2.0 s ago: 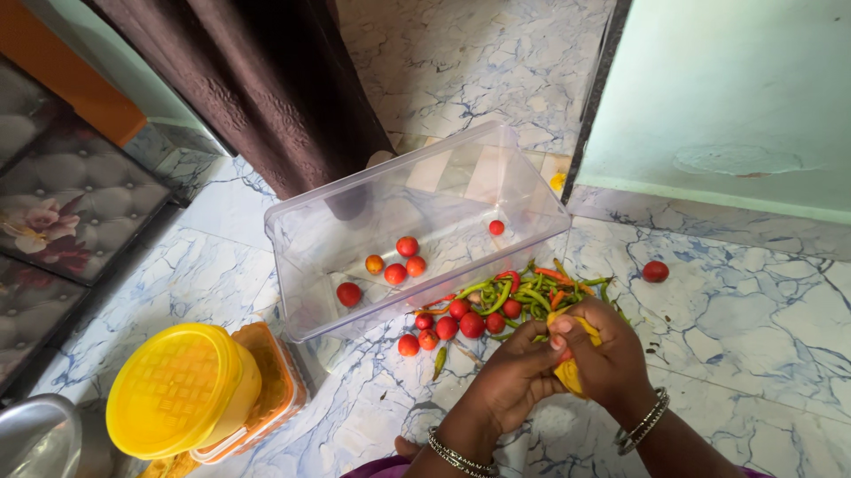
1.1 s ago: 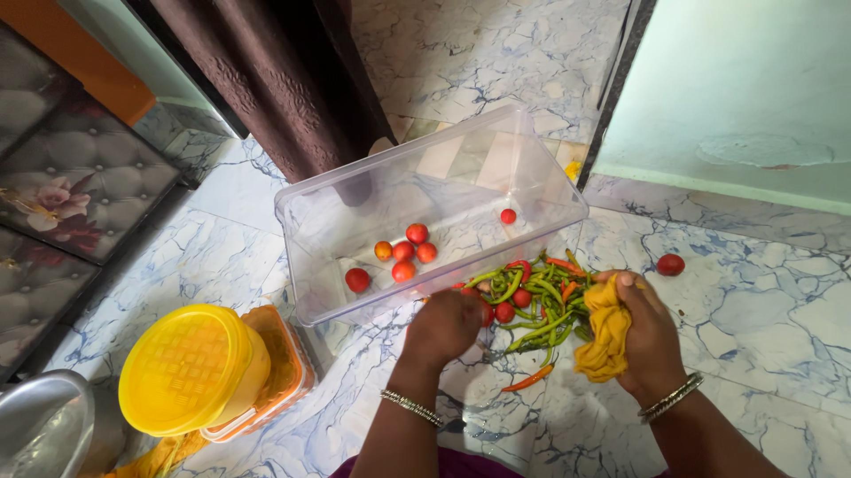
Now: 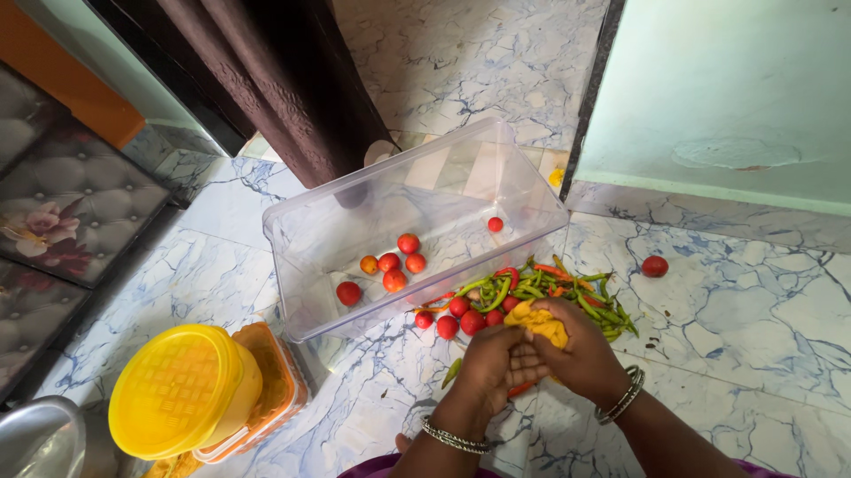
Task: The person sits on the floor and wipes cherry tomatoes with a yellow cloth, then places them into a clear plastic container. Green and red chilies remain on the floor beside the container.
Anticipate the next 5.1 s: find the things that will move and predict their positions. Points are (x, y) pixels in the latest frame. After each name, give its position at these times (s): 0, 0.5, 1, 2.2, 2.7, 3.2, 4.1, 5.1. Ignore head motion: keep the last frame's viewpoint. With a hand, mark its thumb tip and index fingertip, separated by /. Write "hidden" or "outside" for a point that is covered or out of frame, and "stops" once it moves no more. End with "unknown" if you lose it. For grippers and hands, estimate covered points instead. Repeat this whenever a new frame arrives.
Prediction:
yellow cloth: (539, 323) (566, 320) (562, 330) (558, 334) (569, 334) (572, 334) (561, 348) (565, 354)
red tomato: hidden (549, 327) (566, 327) (537, 377) hidden hidden (402, 304) (402, 304)
small orange-red tomato: (493, 350) (493, 350) (493, 350) (493, 350) (493, 350) (493, 350) hidden (549, 338)
left hand: (526, 329)/(532, 336) (531, 346)/(528, 337) (545, 356)/(530, 335) (539, 351)/(545, 343) (345, 292)/(363, 288) (481, 326)/(492, 301) (521, 337)/(530, 337) (548, 350)/(539, 323)
right hand: (537, 337)/(535, 308) (555, 325)/(544, 305) (581, 294)/(553, 323) (542, 328)/(551, 319) (567, 300)/(555, 299) (573, 295)/(560, 299) (541, 338)/(545, 322) (553, 321)/(542, 307)

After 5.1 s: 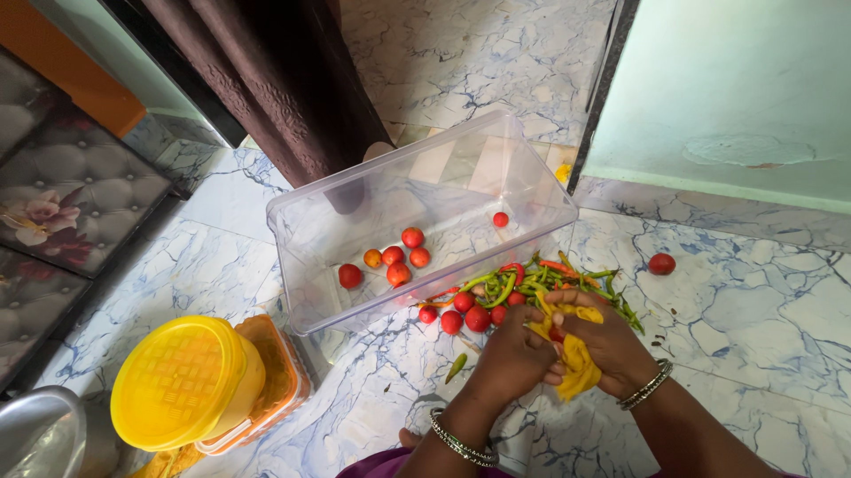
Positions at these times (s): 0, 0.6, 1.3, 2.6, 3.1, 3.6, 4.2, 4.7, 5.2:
yellow cloth: (572, 351) (588, 337) (583, 330) (534, 330) (553, 336) (551, 340) (557, 344) (595, 319) (583, 360)
small orange-red tomato: (556, 335) (569, 353) hidden (374, 275) stops
red tomato: (477, 319) (477, 319) (477, 319) (525, 353) (549, 353) (540, 332) (546, 334) (551, 335) (558, 340)
left hand: (554, 347)/(545, 319) (588, 362)/(559, 329) (393, 275)/(399, 257) (505, 338)/(515, 338) (549, 349)/(548, 330) (542, 343)/(539, 325) (543, 341)/(553, 341) (551, 349)/(545, 327) (562, 366)/(557, 325)
right hand: (560, 317)/(549, 303) (593, 293)/(587, 292) (603, 280)/(590, 281) (578, 322)/(528, 300) (566, 317)/(542, 307) (557, 321)/(549, 307) (548, 342)/(548, 307) (634, 283)/(608, 271) (568, 312)/(542, 312)

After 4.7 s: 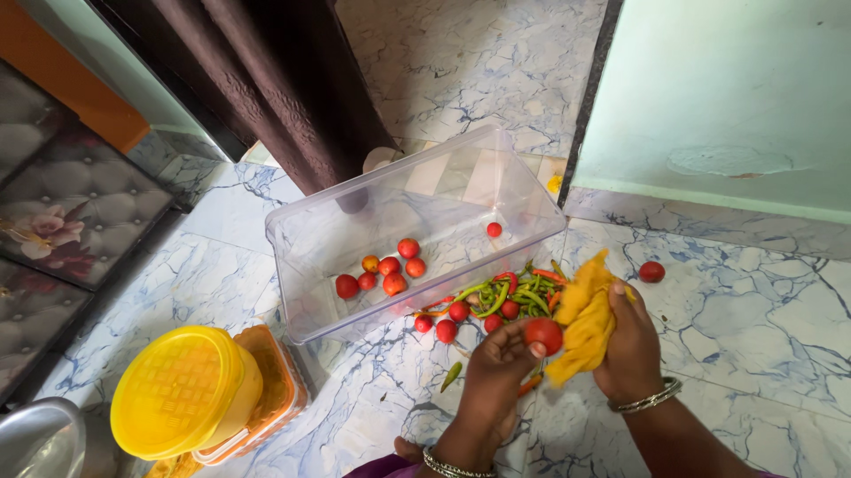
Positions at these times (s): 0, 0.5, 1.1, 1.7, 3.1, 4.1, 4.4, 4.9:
yellow cloth: (582, 319) (572, 359) (531, 352) (561, 351) (582, 332) (552, 326) (547, 357) (563, 346)
red tomato: (541, 336) (548, 340) (544, 338) (540, 336) hidden (374, 294) stops
red tomato: (445, 331) (445, 331) (445, 331) (445, 331) (445, 331) (509, 335) hidden hidden
left hand: (540, 348)/(535, 328) (551, 364)/(546, 325) (530, 343)/(530, 332) (539, 358)/(531, 321) (374, 297)/(382, 272) (503, 316)/(501, 328) (520, 325)/(536, 337) (539, 326)/(549, 332)
right hand: (618, 283)/(594, 273) (557, 313)/(532, 313) (539, 342)/(534, 317) (544, 342)/(538, 314) (600, 283)/(581, 287) (569, 301)/(550, 282) (531, 333)/(536, 316) (570, 302)/(561, 295)

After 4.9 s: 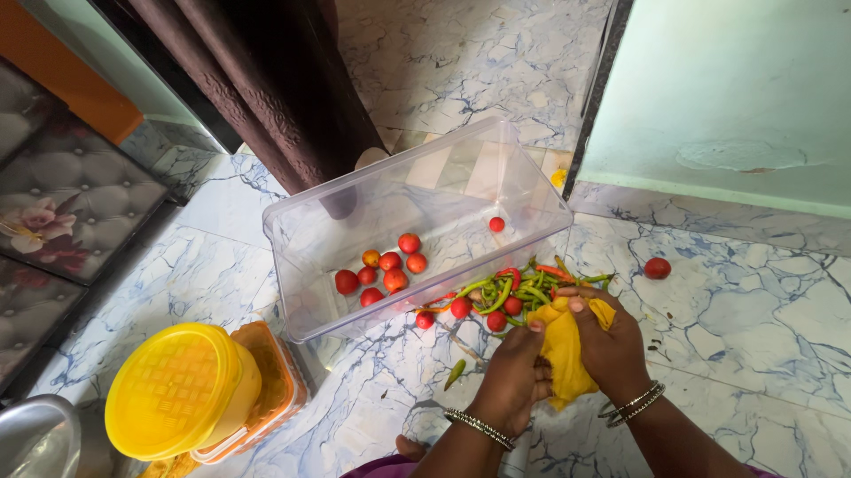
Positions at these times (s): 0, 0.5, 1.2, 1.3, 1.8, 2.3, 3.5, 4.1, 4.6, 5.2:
yellow cloth: (566, 348) (584, 344) (553, 344) (562, 343) (591, 315) (576, 350) (573, 323) (566, 331) (512, 361) (567, 350)
red tomato: hidden hidden hidden hidden (549, 325) (557, 334) (349, 307) stops
left hand: (542, 328)/(552, 334) (569, 338)/(573, 343) (549, 329)/(555, 323) (555, 335)/(557, 333) (553, 348)/(542, 300) (563, 361)/(558, 307) (471, 334)/(476, 285) (489, 337)/(476, 328) (490, 340)/(499, 337) (532, 343)/(541, 338)
right hand: (574, 303)/(564, 295) (587, 294)/(587, 298) (553, 320)/(551, 314) (564, 313)/(567, 303) (626, 284)/(589, 276) (573, 311)/(566, 302) (581, 296)/(580, 288) (571, 305)/(570, 295) (517, 386)/(499, 338) (572, 316)/(563, 328)

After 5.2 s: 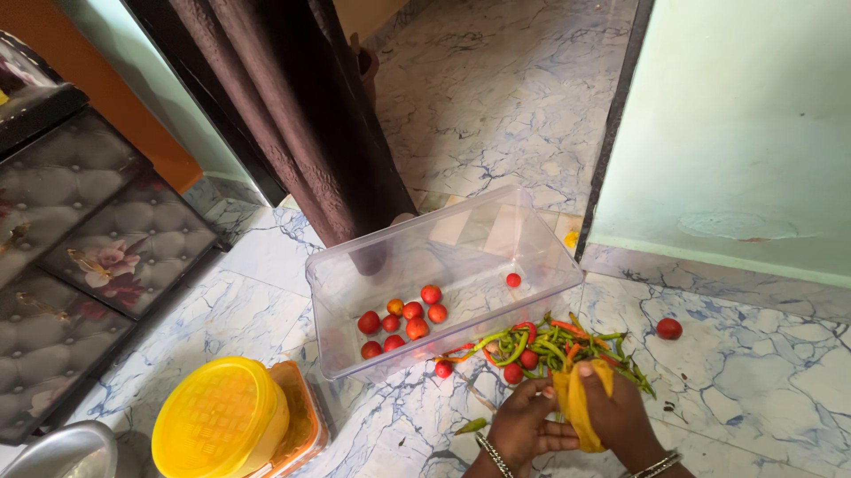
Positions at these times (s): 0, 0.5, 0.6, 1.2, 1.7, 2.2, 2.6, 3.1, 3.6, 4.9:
yellow cloth: (581, 401) (581, 396) (584, 388) (560, 404) (596, 387) (565, 419) (574, 407) (580, 404) (583, 396) (584, 407)
red tomato: hidden (555, 399) (557, 393) (548, 393) (542, 393) (551, 406) (395, 324) (385, 311) stops
small red tomato: (443, 368) (443, 368) (443, 368) (443, 368) (443, 368) (443, 368) (443, 368) hidden hidden (561, 398)
left hand: (547, 392)/(556, 388) (567, 402)/(572, 392) (551, 390)/(559, 382) (541, 388)/(556, 399) (529, 384)/(534, 379) (550, 396)/(551, 388) (399, 337)/(387, 319) (468, 387)/(450, 351) (482, 421)/(473, 401) (569, 409)/(559, 383)
right hand: (585, 367)/(577, 379) (570, 378)/(581, 375) (580, 367)/(591, 359) (551, 390)/(555, 374) (596, 372)/(607, 338) (560, 387)/(561, 385) (572, 376)/(580, 370) (581, 371)/(592, 361) (581, 369)/(589, 360) (570, 376)/(578, 366)

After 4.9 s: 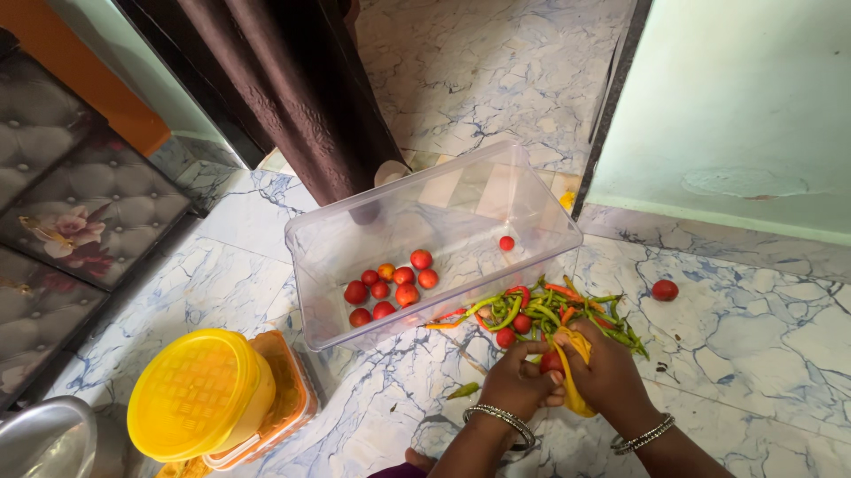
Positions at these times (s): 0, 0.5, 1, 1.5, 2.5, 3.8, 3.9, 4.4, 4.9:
yellow cloth: (574, 372) (560, 365) (568, 367) (601, 346) (568, 339) (572, 358) (568, 366) (585, 359) (596, 349)
small red tomato: (551, 362) (542, 340) (533, 348) hidden hidden hidden hidden hidden hidden
small red tomato: (505, 337) (505, 337) (505, 337) (505, 337) (535, 345) (552, 347) (542, 351) (498, 316) hidden
left hand: (559, 373)/(550, 348) (540, 360)/(536, 337) (537, 343)/(536, 342) (446, 299)/(441, 285) (536, 352)/(526, 349) (544, 353)/(543, 325) (539, 358)/(528, 342) (510, 321)/(505, 300) (481, 323)/(487, 295)
right hand: (561, 341)/(570, 331) (561, 352)/(546, 323) (559, 341)/(566, 339) (609, 308)/(601, 314) (576, 326)/(567, 306) (565, 343)/(552, 325) (550, 354)/(548, 335) (574, 331)/(590, 321) (592, 314)/(590, 321)

